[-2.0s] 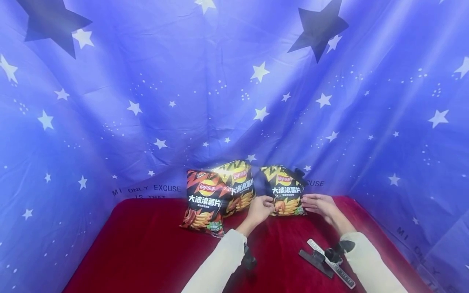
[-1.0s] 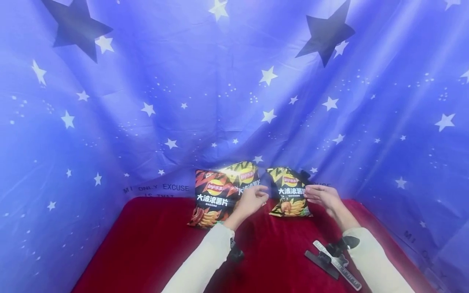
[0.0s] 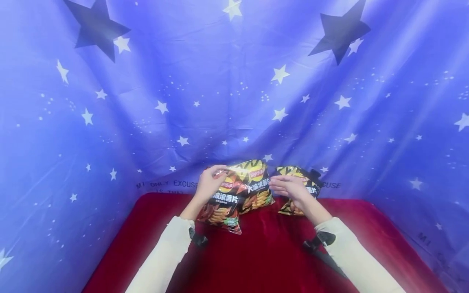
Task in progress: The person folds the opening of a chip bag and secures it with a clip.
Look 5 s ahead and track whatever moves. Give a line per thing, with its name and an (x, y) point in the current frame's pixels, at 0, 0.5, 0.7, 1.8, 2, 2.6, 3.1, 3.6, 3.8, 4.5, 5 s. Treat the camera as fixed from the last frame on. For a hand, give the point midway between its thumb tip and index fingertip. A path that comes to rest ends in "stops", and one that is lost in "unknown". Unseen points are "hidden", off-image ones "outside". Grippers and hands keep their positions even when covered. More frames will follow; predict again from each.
red and black chip bag: (224, 202) (224, 202) (224, 202) (224, 200) (224, 200) (224, 200) (223, 201) (223, 203) (224, 203) (232, 201) (248, 206)
left hand: (233, 171) (218, 175) (215, 177) (214, 186) (215, 187) (214, 187) (214, 187) (215, 189) (216, 189) (225, 188) (239, 195)
right hand: (278, 180) (265, 191) (263, 193) (253, 200) (252, 200) (251, 201) (249, 202) (248, 203) (249, 203) (258, 200) (274, 204)

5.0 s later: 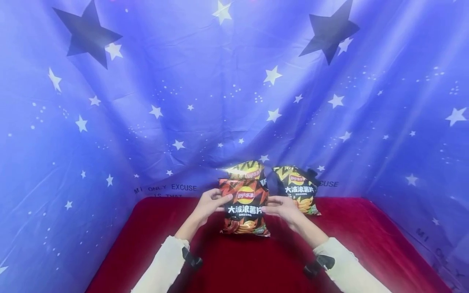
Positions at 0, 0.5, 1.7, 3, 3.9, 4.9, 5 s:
red and black chip bag: (244, 208) (256, 215) stops
left hand: (235, 196) (247, 203) (245, 207) (269, 190) (266, 190) (268, 194) (267, 195)
right hand: (271, 204) (283, 213) (284, 211) stops

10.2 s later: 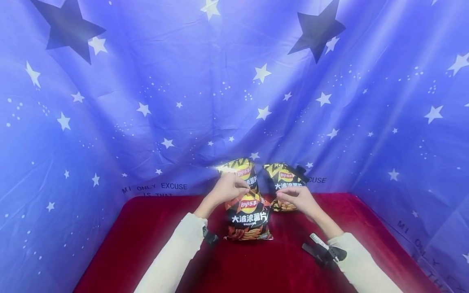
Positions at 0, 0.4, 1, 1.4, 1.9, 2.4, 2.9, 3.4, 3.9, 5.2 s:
right hand: (284, 195) (299, 194) (316, 209) (328, 222) (336, 237) (339, 244) (341, 245) (340, 241) stops

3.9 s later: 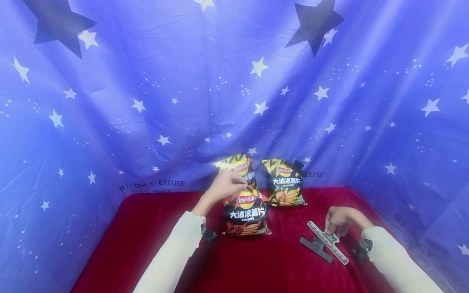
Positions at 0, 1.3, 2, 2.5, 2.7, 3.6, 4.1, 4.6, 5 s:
clear plastic bag clip: (328, 242) (327, 241) (325, 236) (321, 231) (318, 229) (305, 213) (293, 204) (284, 198) (278, 197)
right hand: (336, 234) (336, 234) (335, 231) (330, 225) (328, 224) (314, 208) (305, 199) (296, 192) (291, 190)

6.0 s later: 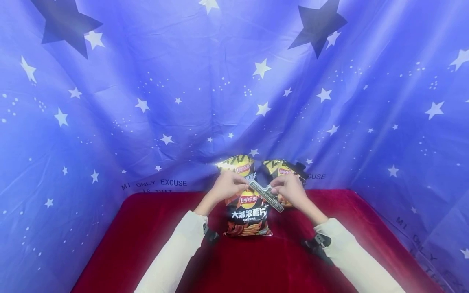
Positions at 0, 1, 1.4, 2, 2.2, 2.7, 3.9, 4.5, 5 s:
clear plastic bag clip: (267, 195) (266, 198) (266, 197) (263, 196) (263, 195) (262, 194) (261, 192) stops
left hand: (255, 186) (255, 185) (251, 185) (252, 185) (252, 184) (252, 185) (255, 186) (245, 181) (237, 199)
right hand: (278, 189) (277, 192) (277, 192) (273, 189) (273, 189) (272, 187) (271, 191) (275, 203) (276, 201)

